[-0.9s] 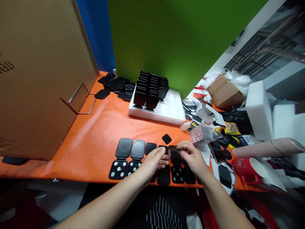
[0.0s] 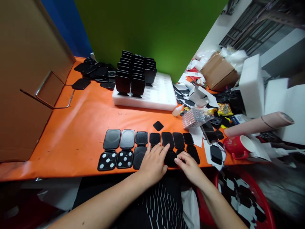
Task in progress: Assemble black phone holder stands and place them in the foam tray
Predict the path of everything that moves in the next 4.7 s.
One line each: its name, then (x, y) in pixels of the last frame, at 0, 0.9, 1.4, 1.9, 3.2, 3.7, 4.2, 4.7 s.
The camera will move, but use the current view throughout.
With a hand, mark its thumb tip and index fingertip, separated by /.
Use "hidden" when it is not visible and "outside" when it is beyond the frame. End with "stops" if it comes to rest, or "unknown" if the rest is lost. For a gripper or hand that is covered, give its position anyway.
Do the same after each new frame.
black square pad: (158, 126) (158, 126) (158, 126) (158, 126) (158, 124) (157, 125) (149, 138) (120, 161)
left hand: (166, 165)/(170, 145) (166, 166)/(167, 145) (167, 165)/(169, 145) (167, 165)/(170, 150) (153, 191)/(160, 181) (106, 172)/(112, 164) (113, 168)/(120, 148) (115, 168)/(118, 146)
right hand: (176, 159)/(179, 165) (174, 157)/(180, 164) (174, 157)/(180, 163) (182, 155)/(182, 158) (156, 128)/(162, 127) (157, 129)/(161, 127) (152, 135)/(154, 139) (128, 156)/(132, 162)

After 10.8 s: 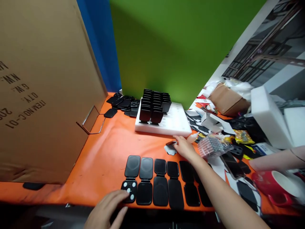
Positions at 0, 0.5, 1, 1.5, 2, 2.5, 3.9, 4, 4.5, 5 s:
black folding phone stand: (131, 179) (131, 179) (131, 179) (131, 179) (131, 179) (131, 179) (126, 179) (129, 176) (148, 161) (173, 109)
black square pad: (171, 144) (173, 145) (173, 155) (130, 190) (127, 191) (127, 190) (126, 193) (128, 192) (146, 175) hidden
right hand: (175, 144)/(173, 138) (176, 143)/(175, 145) (175, 157)/(178, 159) (136, 189)/(140, 197) (132, 189)/(135, 197) (132, 189)/(135, 197) (130, 190)/(132, 194) (132, 190)/(132, 191) (152, 164)/(149, 165) (178, 109)/(175, 108)

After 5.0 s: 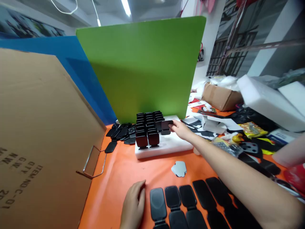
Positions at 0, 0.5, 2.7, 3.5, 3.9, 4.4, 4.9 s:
black folding phone stand: (159, 210) (159, 210) (168, 143) (164, 130) hidden hidden hidden
black folding phone stand: (175, 209) (175, 209) hidden (160, 135) (166, 134) stops
black folding phone stand: (192, 208) (192, 208) (192, 208) (192, 208) (192, 208) (194, 209) (172, 191)
left hand: (142, 189)/(145, 181) (148, 195)/(148, 183) unknown
right hand: (170, 125)/(168, 126) (169, 136)/(167, 135) (173, 136)/(168, 136) (163, 128)/(161, 129) (188, 149)/(183, 147) (185, 190)/(183, 182) (184, 173)/(182, 172)

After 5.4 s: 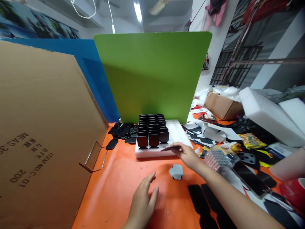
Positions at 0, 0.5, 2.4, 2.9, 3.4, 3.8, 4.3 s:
black folding phone stand: (171, 149) (165, 141) stops
black phone stand with white dots: hidden hidden hidden hidden outside (154, 227) (128, 216)
black phone stand with white dots: hidden hidden hidden hidden (129, 227) (164, 199) (164, 204)
left hand: (156, 190)/(156, 177) (158, 199)/(163, 195) unknown
right hand: (172, 150)/(168, 150) (166, 143)/(165, 144) (157, 220)/(155, 220) (157, 220)/(155, 221) (153, 225)/(146, 226) (164, 206)/(165, 214) (167, 194)/(163, 199)

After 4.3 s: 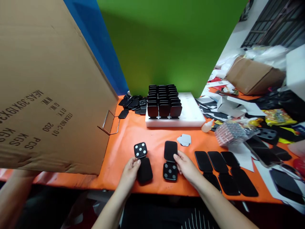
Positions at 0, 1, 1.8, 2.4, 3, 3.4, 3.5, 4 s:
black folding phone stand: (207, 170) (207, 170) (207, 170) (207, 170) (208, 179) (208, 177) (206, 175) hidden
black folding phone stand: (240, 174) (240, 174) (240, 174) (238, 171) (269, 167) (234, 123) (225, 106) (213, 81)
black phone stand with white dots: (142, 163) (150, 155) stops
black phone stand with white dots: (170, 161) (160, 157) stops
left hand: (142, 160)/(143, 159) (166, 174)/(165, 159) (167, 176)/(168, 160) (206, 187)/(213, 175) (222, 173)/(213, 148) (225, 170)/(213, 147) (223, 170)/(213, 147) (213, 156)/(211, 146)
right hand: (174, 154)/(171, 157) (254, 210)/(246, 206) (248, 140)/(245, 134) (235, 170)/(244, 172) (283, 172)/(276, 157) (244, 127)/(233, 115) (236, 118)/(227, 103) (216, 79)/(212, 77)

